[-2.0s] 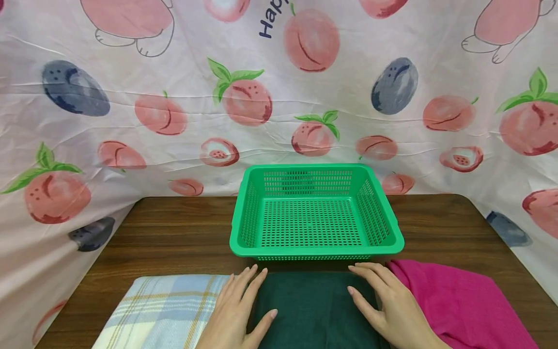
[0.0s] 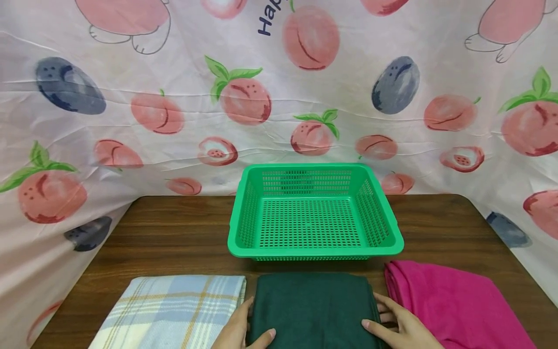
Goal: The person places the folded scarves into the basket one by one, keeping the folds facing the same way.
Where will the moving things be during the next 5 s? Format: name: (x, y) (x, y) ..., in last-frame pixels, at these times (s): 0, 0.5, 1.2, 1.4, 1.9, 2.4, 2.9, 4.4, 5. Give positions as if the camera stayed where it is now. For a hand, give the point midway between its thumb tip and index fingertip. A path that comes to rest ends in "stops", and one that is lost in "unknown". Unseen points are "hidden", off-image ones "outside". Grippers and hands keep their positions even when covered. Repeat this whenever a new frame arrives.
left hand: (255, 308) (261, 309) (268, 308) (269, 309) (269, 306) (267, 303) (267, 303) (266, 304) (266, 297)
right hand: (358, 306) (344, 305) (343, 295) (343, 296) (344, 295) (347, 292) (349, 290) (361, 290) (365, 285)

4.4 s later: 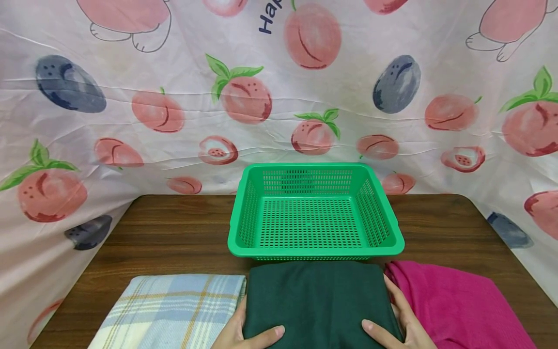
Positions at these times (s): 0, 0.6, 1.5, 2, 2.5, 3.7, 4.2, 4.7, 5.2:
dark green folded scarf: (317, 308) (320, 305) (317, 293) (312, 278) (310, 265) (306, 227) (305, 212) (304, 193) (304, 195)
left hand: (266, 303) (266, 297) (259, 273) (257, 260) (257, 250) (250, 211) (243, 197) (247, 187) (251, 189)
right hand: (362, 290) (366, 285) (359, 265) (353, 249) (354, 238) (353, 207) (347, 193) (345, 176) (340, 180)

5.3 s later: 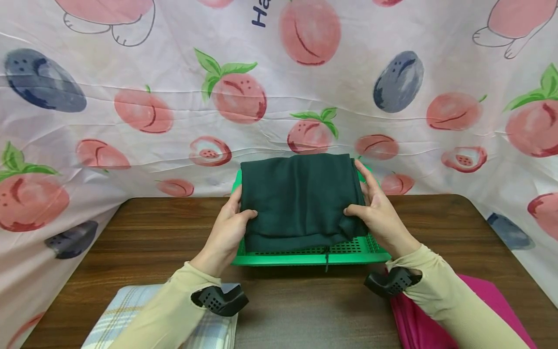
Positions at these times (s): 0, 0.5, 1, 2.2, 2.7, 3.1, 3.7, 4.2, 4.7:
dark green folded scarf: (301, 202) (301, 211) (303, 218) (305, 225) stops
left hand: (246, 194) (249, 202) (252, 206) (253, 214) (255, 216) (255, 218) (255, 217) (254, 217) (255, 227)
right hand: (338, 185) (334, 193) (329, 201) (326, 210) (327, 211) (326, 219) (327, 215) (329, 216) (330, 222)

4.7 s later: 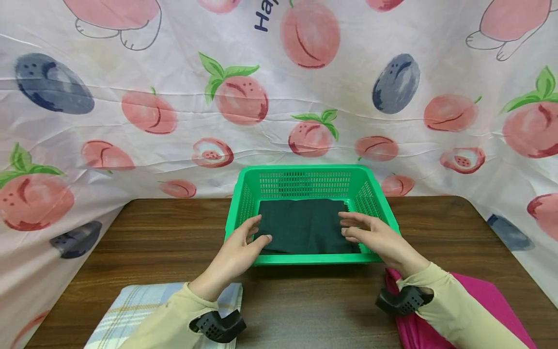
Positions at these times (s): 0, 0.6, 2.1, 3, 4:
left hand: (257, 225) (258, 240) (233, 294) (193, 290) (146, 297)
right hand: (331, 221) (338, 234) (348, 279) (340, 291) (338, 298)

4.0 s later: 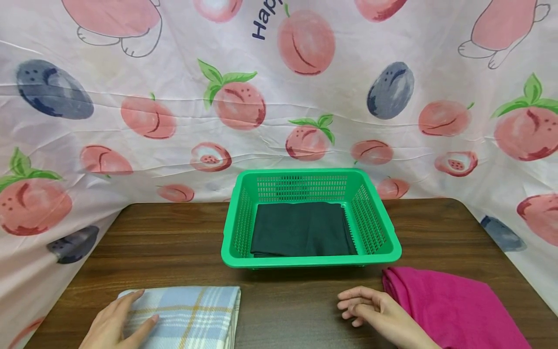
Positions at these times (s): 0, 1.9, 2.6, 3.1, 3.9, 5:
blue and cream plaid folded scarf: (171, 320) hidden (239, 318) (272, 319) (289, 317) (291, 318)
right hand: (335, 299) (337, 302) (340, 302) (341, 304) (346, 307) (336, 313)

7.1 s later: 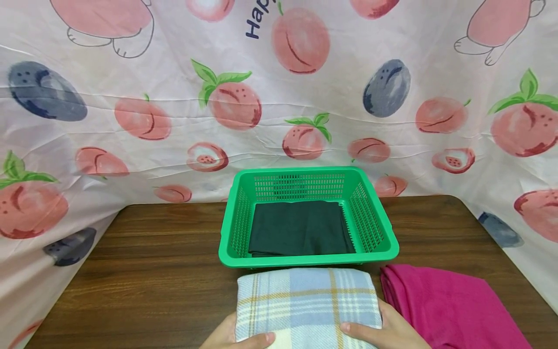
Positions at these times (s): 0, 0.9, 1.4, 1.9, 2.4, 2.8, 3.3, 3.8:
blue and cream plaid folded scarf: (308, 311) (308, 309) (303, 301) (300, 296) (305, 286) (308, 279) (309, 263) (307, 244)
left hand: (268, 324) (262, 312) (252, 294) (247, 281) (244, 276) (243, 272) (240, 254) (240, 237)
right hand: (336, 310) (344, 299) (349, 291) (346, 294) (352, 271) (354, 262) (353, 245) (348, 230)

